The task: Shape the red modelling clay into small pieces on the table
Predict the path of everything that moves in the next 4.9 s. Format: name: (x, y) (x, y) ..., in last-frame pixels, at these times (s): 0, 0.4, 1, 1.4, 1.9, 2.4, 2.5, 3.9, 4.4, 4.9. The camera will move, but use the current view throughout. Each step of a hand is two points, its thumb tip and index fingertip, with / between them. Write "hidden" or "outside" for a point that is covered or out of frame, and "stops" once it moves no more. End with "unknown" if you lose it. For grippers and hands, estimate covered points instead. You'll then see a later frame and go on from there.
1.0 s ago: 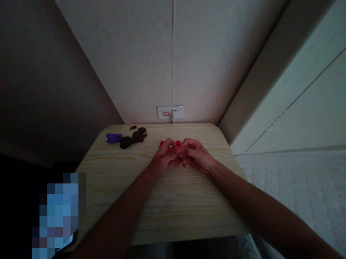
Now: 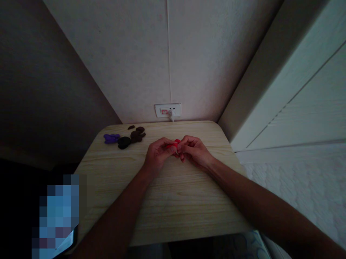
left hand: (178, 148)/(176, 147) (175, 142)/(172, 141) (175, 142)/(171, 145) (174, 141)/(171, 143) (176, 145)/(172, 138) (172, 142)/(168, 134) (173, 143)/(169, 134) (176, 143)/(175, 139) (175, 144)/(174, 141) (174, 143)/(171, 144)
right hand: (177, 148)/(181, 148) (177, 146)/(177, 143) (175, 150)/(174, 145) (176, 146)/(173, 145) (178, 142)/(178, 140) (177, 144)/(179, 138) (175, 149)/(177, 141) (177, 147)/(177, 141) (176, 148)/(174, 147) (176, 148)/(173, 146)

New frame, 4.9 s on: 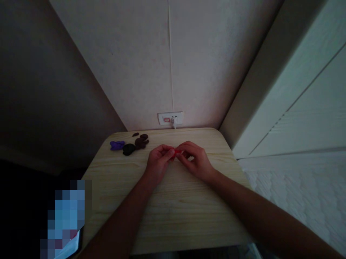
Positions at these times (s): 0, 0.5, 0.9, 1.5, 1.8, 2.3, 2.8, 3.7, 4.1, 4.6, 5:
large piece of red modelling clay: (176, 152) (174, 155) (172, 158) (180, 150) (179, 152) (179, 155) (182, 155) (180, 156) (184, 157) (188, 155) (181, 153)
left hand: (176, 151)/(173, 151) (174, 145)/(177, 147) (174, 145)/(179, 149) (179, 150)/(181, 143) (181, 154)/(182, 150) (186, 158)/(184, 154) (186, 158)/(186, 153) (185, 163)/(182, 150) (185, 161)/(180, 149) (185, 164)/(181, 148) (183, 155)/(182, 151)
right hand: (178, 155)/(175, 153) (179, 154)/(173, 151) (173, 162)/(166, 155) (180, 149)/(182, 156) (183, 146)/(178, 154) (179, 152)/(178, 157) (182, 153)/(181, 157) (181, 158)/(185, 162) (182, 159)/(182, 158) (181, 160)/(181, 155) (180, 157)/(183, 152)

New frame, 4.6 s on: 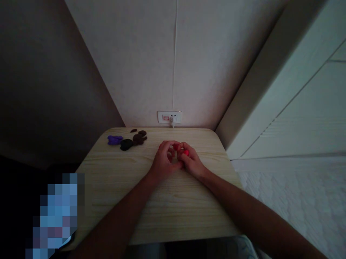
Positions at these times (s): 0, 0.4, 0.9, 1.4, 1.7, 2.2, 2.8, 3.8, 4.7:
large piece of red modelling clay: (185, 153) (178, 150) (176, 146) (176, 145) (175, 147) (176, 145) (178, 148) (176, 148) (174, 145)
left hand: (182, 161)/(179, 145) (181, 152)/(180, 147) (179, 149)/(177, 145) (177, 148)/(174, 142) (178, 151)/(175, 145) (177, 149)/(176, 141) (178, 150)/(180, 144) (175, 145)/(177, 146) (177, 147)/(175, 144)
right hand: (178, 156)/(179, 152) (178, 154)/(181, 149) (177, 149)/(178, 148) (178, 145)/(176, 143) (177, 146)/(174, 149) (177, 148)/(179, 147) (176, 152)/(182, 151) (177, 150)/(175, 146) (177, 149)/(177, 147)

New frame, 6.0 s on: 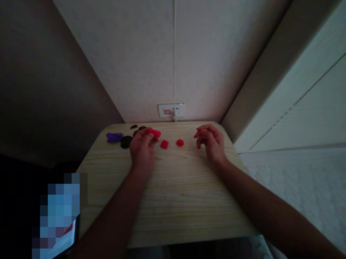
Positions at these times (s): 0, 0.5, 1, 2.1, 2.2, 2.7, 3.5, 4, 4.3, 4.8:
large piece of red modelling clay: (154, 133) (178, 144) (180, 147) (180, 146) (181, 146) (180, 146) (180, 146) (182, 147) (182, 149) (182, 151)
left hand: (154, 134)/(151, 131) (179, 145)/(177, 139) (183, 150)/(181, 144) (182, 146)/(178, 138) (182, 146)/(178, 138) (182, 146)/(178, 141) (180, 147)/(180, 141) (180, 151)/(182, 147) (180, 148)/(182, 145) (182, 148)/(183, 148)
right hand: (200, 129)/(198, 131) (177, 153)/(180, 149) (177, 151)/(181, 156) (181, 144)/(182, 151) (182, 143)/(183, 150) (181, 143)/(181, 148) (180, 145)/(182, 148) (181, 150)/(183, 154) (182, 145)/(183, 152) (182, 149)/(184, 154)

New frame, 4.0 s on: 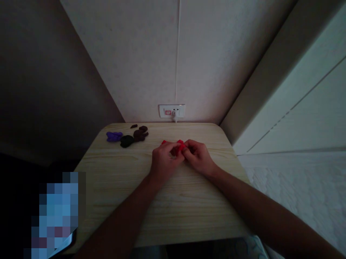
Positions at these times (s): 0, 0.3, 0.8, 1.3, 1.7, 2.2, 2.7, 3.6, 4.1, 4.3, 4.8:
left hand: (180, 152)/(182, 147) (180, 149)/(182, 146) (183, 148)/(183, 148) (180, 144)/(181, 145) (182, 146)/(181, 147) (179, 142)/(179, 144) (184, 148)/(177, 144) (179, 143)/(179, 145) (181, 143)/(180, 145) (180, 143)/(180, 148) (183, 146)/(176, 140)
right hand: (181, 150)/(183, 154) (182, 146)/(183, 152) (183, 149)/(184, 154) (183, 144)/(183, 151) (183, 144)/(183, 151) (185, 141)/(182, 150) (182, 145)/(181, 145) (184, 142)/(182, 146) (181, 145)/(181, 147) (181, 145)/(181, 145) (181, 149)/(182, 148)

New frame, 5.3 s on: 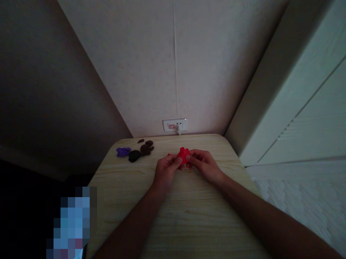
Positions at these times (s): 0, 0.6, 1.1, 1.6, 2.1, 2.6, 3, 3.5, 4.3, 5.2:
large piece of red modelling clay: (184, 155) (183, 154) (183, 153) (187, 156) (185, 158) (184, 159) (181, 160) (179, 160) (181, 157) (182, 153)
left hand: (184, 157)/(185, 161) (181, 155)/(181, 158) (181, 155)/(182, 159) (185, 159)/(185, 162) (185, 157)/(185, 158) (186, 157)/(184, 157) (186, 158)/(184, 158) (183, 154)/(181, 160) (182, 156)/(177, 155) (176, 153)/(173, 149)
right hand: (185, 157)/(184, 160) (186, 157)/(187, 153) (185, 160)/(186, 152) (186, 160)/(186, 161) (185, 161)/(186, 158) (185, 160)/(186, 159) (183, 164)/(183, 163) (183, 163)/(182, 165) (181, 164)/(183, 153) (185, 159)/(187, 144)

